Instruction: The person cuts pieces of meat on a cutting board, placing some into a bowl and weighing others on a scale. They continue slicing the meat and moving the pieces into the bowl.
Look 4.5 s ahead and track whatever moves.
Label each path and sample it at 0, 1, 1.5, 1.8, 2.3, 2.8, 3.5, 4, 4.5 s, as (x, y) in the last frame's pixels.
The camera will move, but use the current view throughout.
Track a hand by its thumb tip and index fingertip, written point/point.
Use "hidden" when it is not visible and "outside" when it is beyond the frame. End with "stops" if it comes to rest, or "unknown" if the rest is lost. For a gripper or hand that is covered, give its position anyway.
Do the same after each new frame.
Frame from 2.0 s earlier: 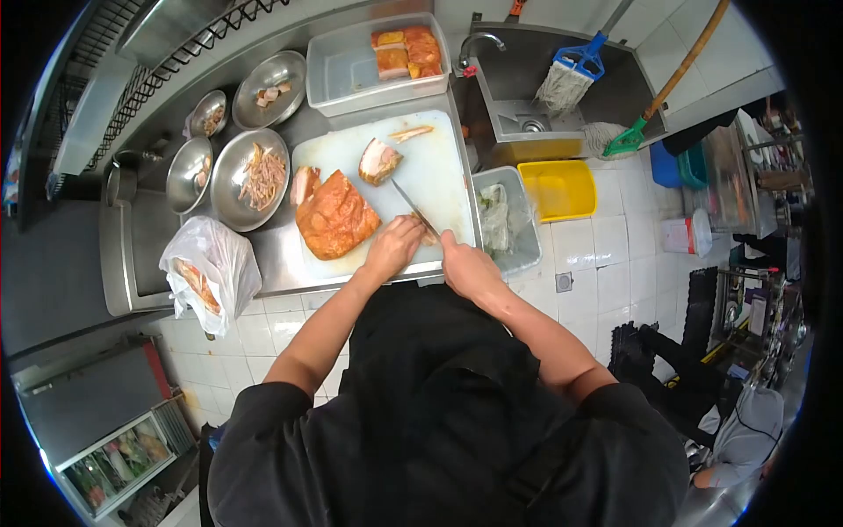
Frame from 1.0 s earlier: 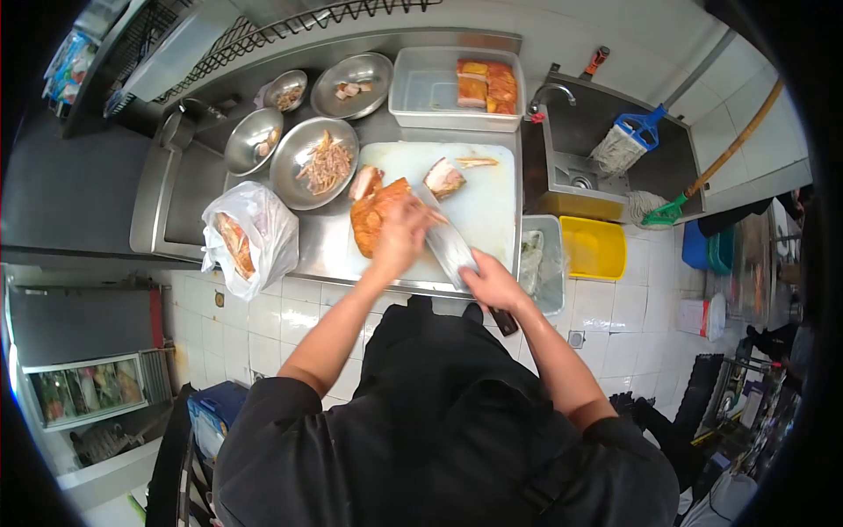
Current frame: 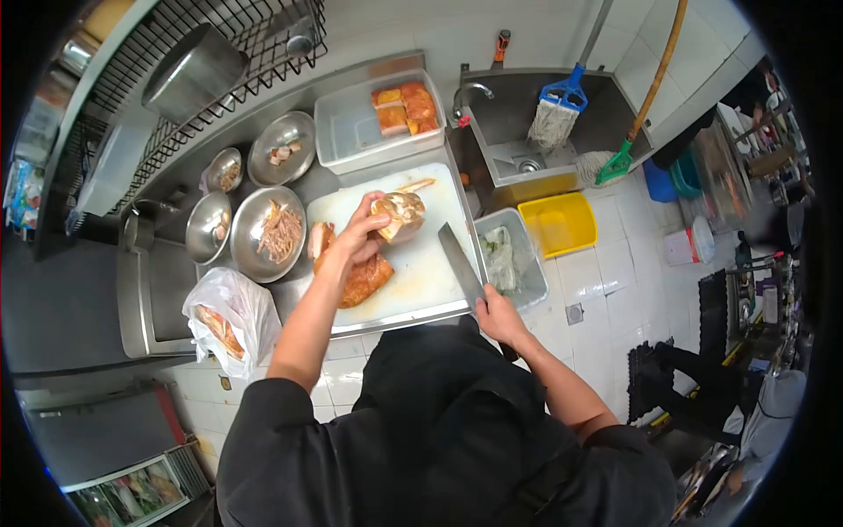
cleaver with dark handle: (466, 274) (443, 263) (445, 259) (446, 257) (447, 253) (442, 247) (447, 256) (443, 251) (450, 258)
small block of pork with skin: (399, 216) hidden hidden outside (331, 132) (425, 259) stops
right hand: (478, 297)/(483, 293) (460, 285)/(463, 274) unknown

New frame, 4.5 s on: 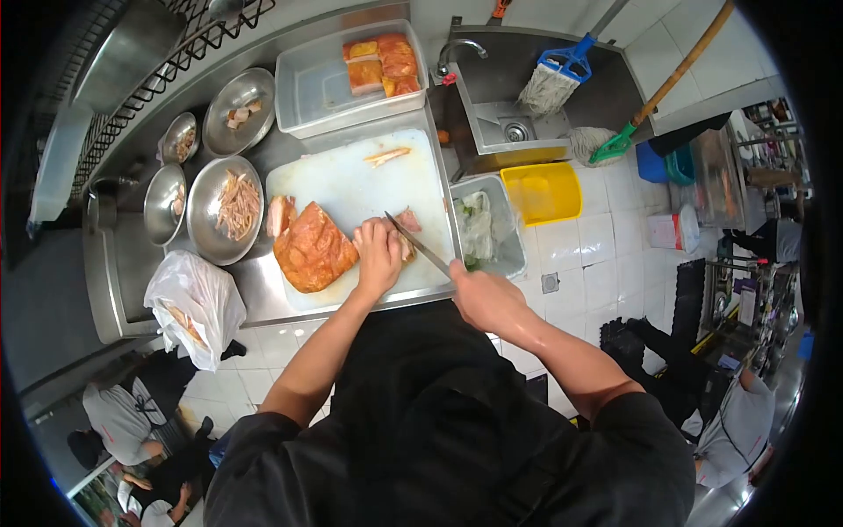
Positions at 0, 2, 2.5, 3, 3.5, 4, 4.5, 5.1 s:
cleaver with dark handle: (424, 249) hidden hidden hidden (416, 253) (418, 271) (417, 266) (397, 242)
small block of pork with skin: (399, 245) hidden hidden hidden (390, 263) (396, 263) (395, 261) (389, 260)

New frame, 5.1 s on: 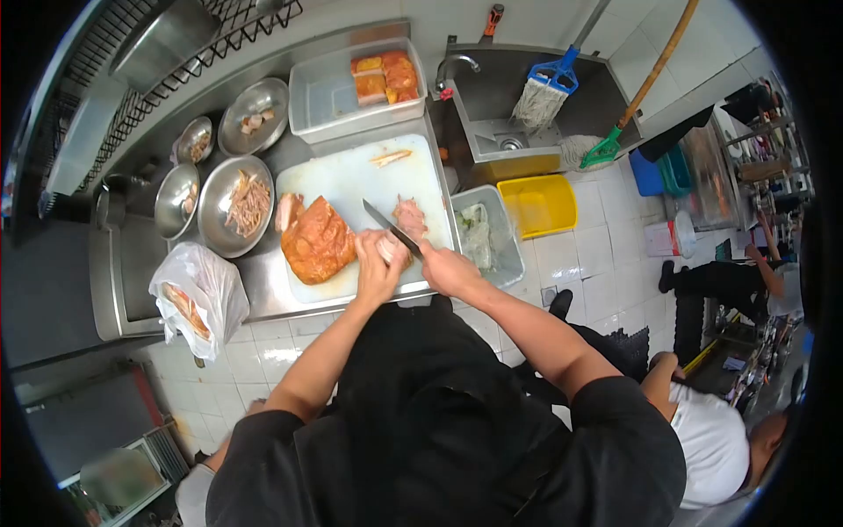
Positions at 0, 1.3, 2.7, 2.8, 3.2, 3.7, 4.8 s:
cleaver with dark handle: (399, 235) (404, 246) hidden hidden (372, 249) (350, 258) (337, 244)
small block of pork with skin: (391, 250) hidden hidden hidden (330, 257) (340, 262) (344, 263)
large orange-skinned pork slab: (317, 242) (317, 242) (317, 242) (322, 230) (342, 183) stops

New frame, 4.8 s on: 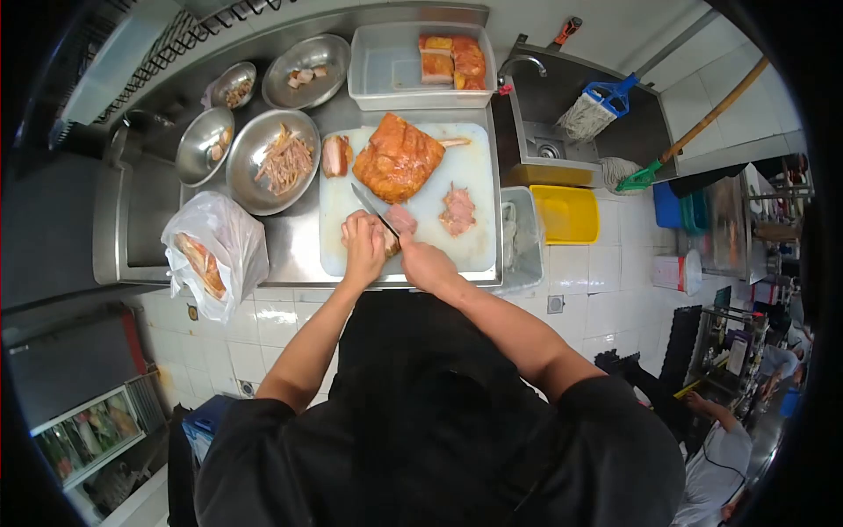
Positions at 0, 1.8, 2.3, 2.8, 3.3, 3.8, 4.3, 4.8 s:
cleaver with dark handle: (382, 220) (417, 234) (418, 234) (420, 235) (415, 235) (407, 229) (404, 226) (415, 235)
right hand: (413, 257)/(410, 247) (444, 260)/(446, 254) unknown

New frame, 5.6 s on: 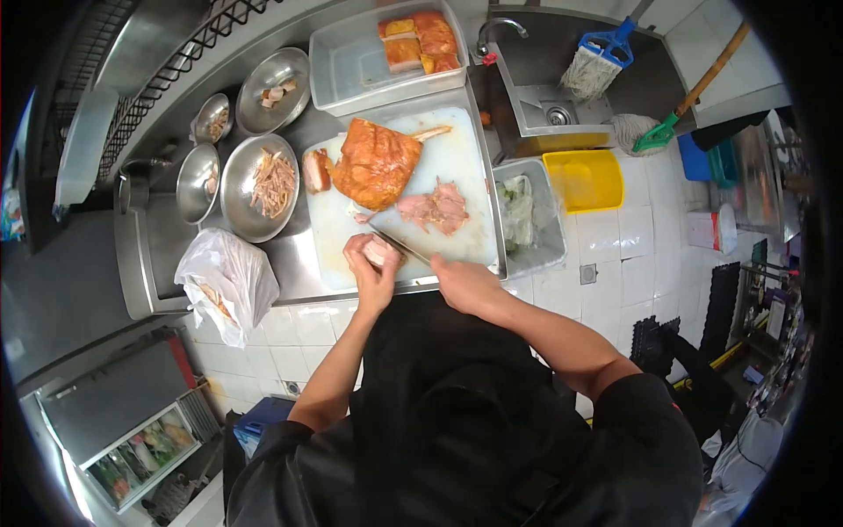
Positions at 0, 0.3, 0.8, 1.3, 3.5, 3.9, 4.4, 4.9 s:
cleaver with dark handle: (406, 250) (423, 246) (416, 252) (386, 234) hidden (417, 248) (455, 244) (483, 216)
small block of pork with skin: (381, 252) (368, 251) (294, 258) (120, 233) hidden (374, 56) (409, 73) (403, 74)
left hand: (396, 250)/(367, 233) (392, 252)/(349, 234) (258, 263)/(289, 231) (94, 266)/(102, 181) unknown
right hand: (448, 277)/(444, 267) (460, 282)/(460, 268) (440, 272)/(441, 263) (431, 267)/(428, 252) unknown

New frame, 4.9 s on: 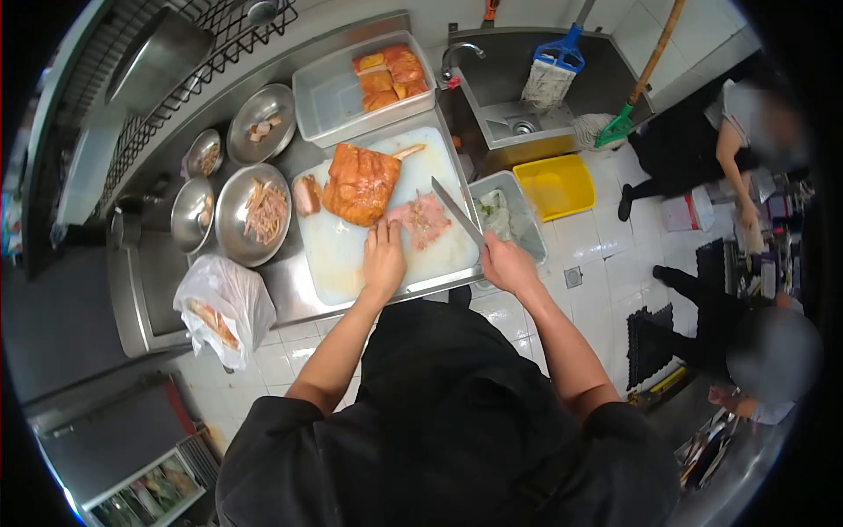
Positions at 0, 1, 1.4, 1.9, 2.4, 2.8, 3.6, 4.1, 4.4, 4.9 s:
cleaver with dark handle: (462, 219) (467, 248) (461, 244) (461, 229) (454, 222) (442, 223) (432, 220) (427, 205) (425, 225) (422, 220)
pile of pink meat slices: (421, 219) (436, 233) (439, 240) (429, 236) (436, 241) (432, 245) (433, 246) (429, 244) stops
left hand: (396, 240)/(395, 217) (438, 242)/(428, 212) (437, 234)/(438, 217) (417, 225)/(420, 210) (426, 242)/(438, 226) (425, 243)/(434, 229) (427, 241)/(432, 231) (424, 241)/(428, 229) (415, 238)/(422, 230) (417, 238)/(422, 229)
right hand: (485, 249)/(489, 242) (482, 273)/(486, 266) (472, 270)/(478, 263) (474, 266)/(480, 260) (478, 257)/(481, 250) (467, 262)/(470, 253) (455, 252)/(458, 245) (445, 240)/(451, 231) (449, 260)/(450, 245) (441, 257)/(444, 244)

